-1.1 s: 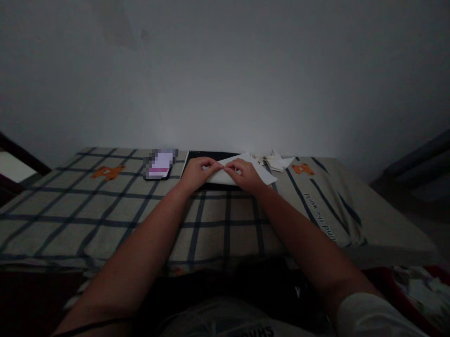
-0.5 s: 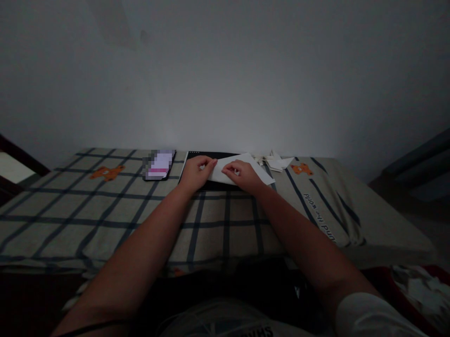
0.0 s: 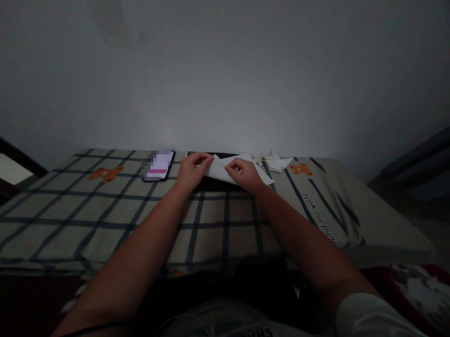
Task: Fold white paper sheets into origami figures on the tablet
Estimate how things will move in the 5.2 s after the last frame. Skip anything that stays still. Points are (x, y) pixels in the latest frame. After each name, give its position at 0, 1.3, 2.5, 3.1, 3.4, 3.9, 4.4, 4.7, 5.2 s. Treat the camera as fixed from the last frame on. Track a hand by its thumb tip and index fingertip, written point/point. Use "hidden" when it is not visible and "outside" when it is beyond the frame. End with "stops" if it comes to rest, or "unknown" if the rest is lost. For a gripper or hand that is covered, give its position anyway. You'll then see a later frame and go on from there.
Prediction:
left hand: (212, 159)/(212, 160) (222, 169)/(222, 172) (220, 172)/(221, 175) stops

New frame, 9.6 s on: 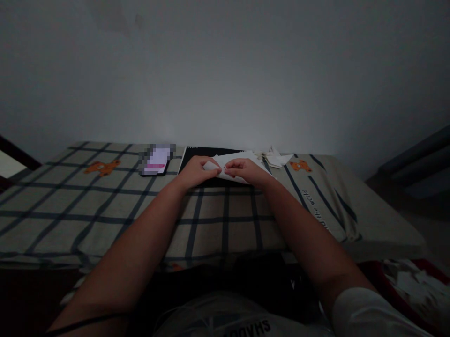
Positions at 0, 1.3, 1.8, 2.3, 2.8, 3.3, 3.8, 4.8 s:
left hand: (220, 172)/(220, 171) (220, 176)/(221, 176) (219, 175)/(220, 173) (220, 176)/(220, 176) (219, 173)/(218, 170) (219, 177)/(219, 173) (218, 178)/(218, 178) (220, 180)/(220, 180)

